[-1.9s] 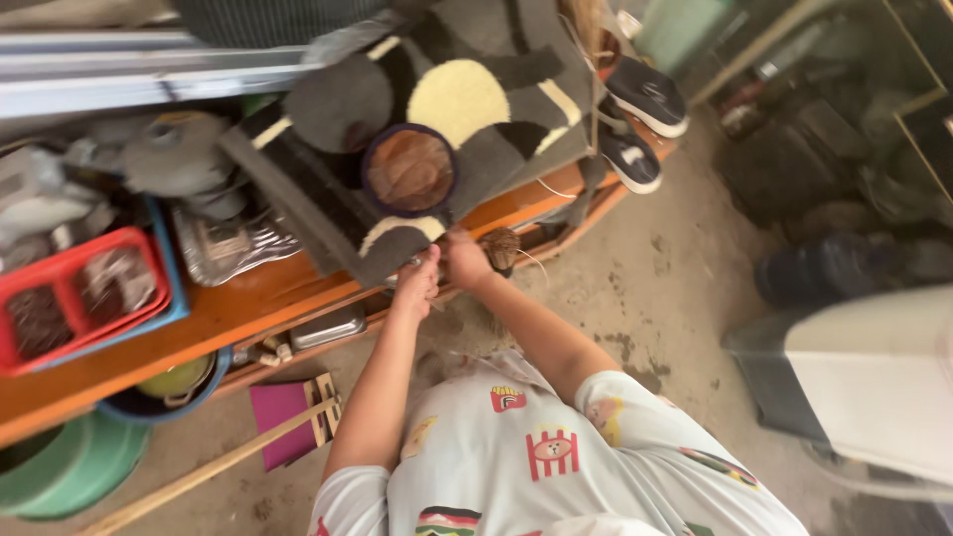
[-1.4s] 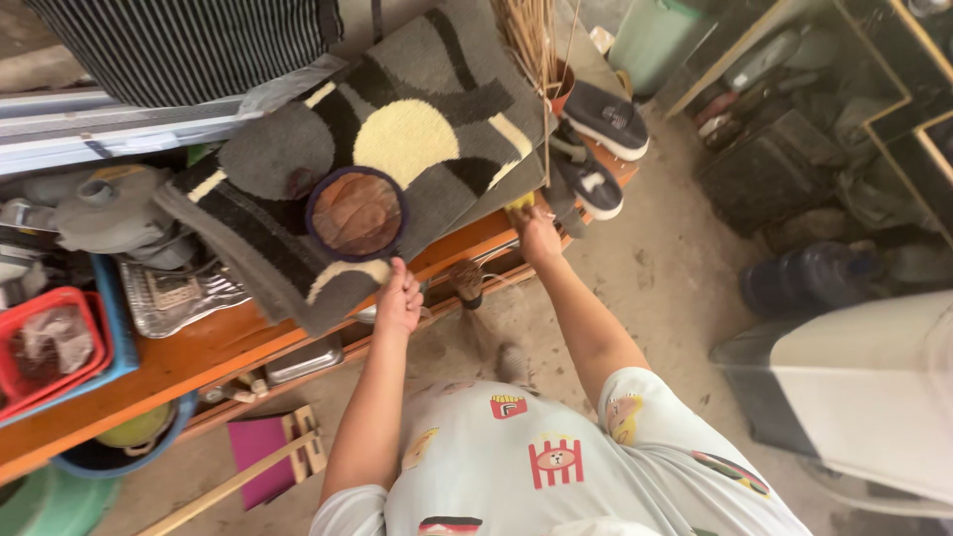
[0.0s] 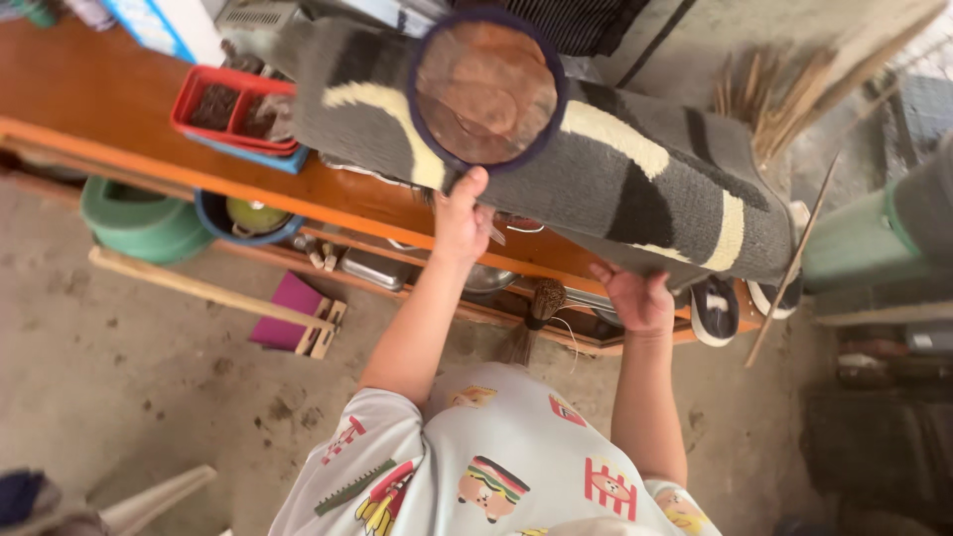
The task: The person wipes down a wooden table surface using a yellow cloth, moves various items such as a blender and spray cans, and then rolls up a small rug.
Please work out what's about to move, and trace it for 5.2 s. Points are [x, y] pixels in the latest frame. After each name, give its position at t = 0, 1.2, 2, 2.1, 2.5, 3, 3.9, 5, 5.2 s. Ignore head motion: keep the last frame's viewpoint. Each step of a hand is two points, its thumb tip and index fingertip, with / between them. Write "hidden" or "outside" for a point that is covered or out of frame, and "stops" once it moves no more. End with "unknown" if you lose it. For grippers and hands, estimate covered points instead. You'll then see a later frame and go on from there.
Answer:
gray, black and cream patterned rug: [551, 171] [402, 153] [404, 201] [399, 213] [372, 274] [324, 367] outside outside outside
round brown mesh net with navy rim: [485, 91] [373, 70] [359, 133] [354, 144] [328, 221] [300, 314] outside outside outside
thin wooden stick: [794, 259] [676, 221] [719, 188] [709, 179] [686, 168] [661, 166] hidden hidden hidden
left hand: [480, 172]/[470, 152] [385, 168]/[359, 137] [379, 223]/[341, 188] [378, 233]/[336, 198] [369, 298]/[332, 267] [352, 388]/[310, 373] outside outside outside
right hand: [665, 273]/[635, 243] [634, 286]/[623, 265] [771, 205]/[765, 198] [772, 190]/[765, 185] [750, 134]/[745, 134] [683, 122]/[690, 108] [340, 457]/[317, 457] outside outside

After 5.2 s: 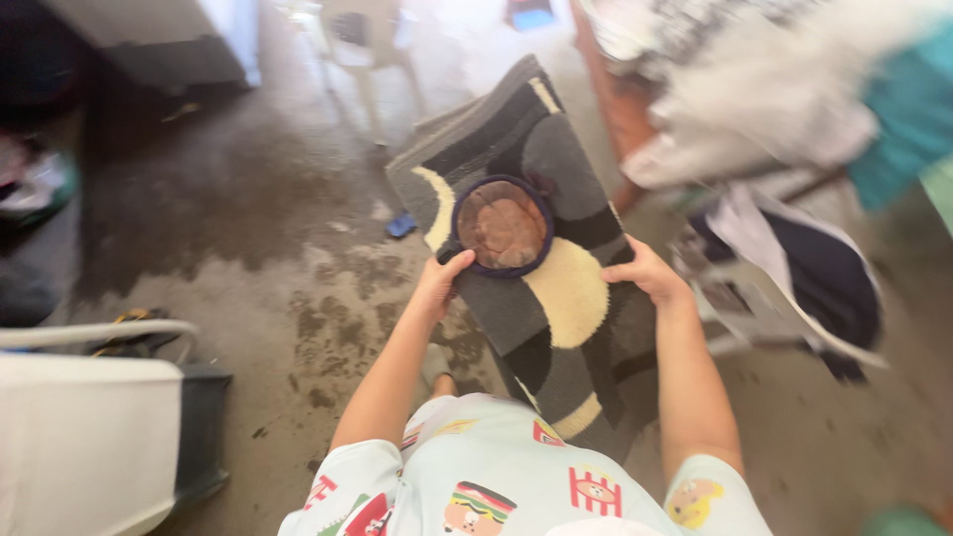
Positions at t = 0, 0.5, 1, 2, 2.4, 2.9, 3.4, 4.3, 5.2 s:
gray, black and cream patterned rug: [533, 253] [455, 219] [407, 250] outside outside outside outside outside outside
round brown mesh net with navy rim: [502, 226] [406, 206] [360, 266] outside outside outside outside outside outside
left hand: [469, 253]/[469, 249] [391, 248]/[389, 239] [375, 311]/[363, 307] outside outside outside outside outside outside
right hand: [605, 274]/[596, 235] [519, 202]/[495, 170] [448, 195]/[409, 183] outside outside outside outside outside outside

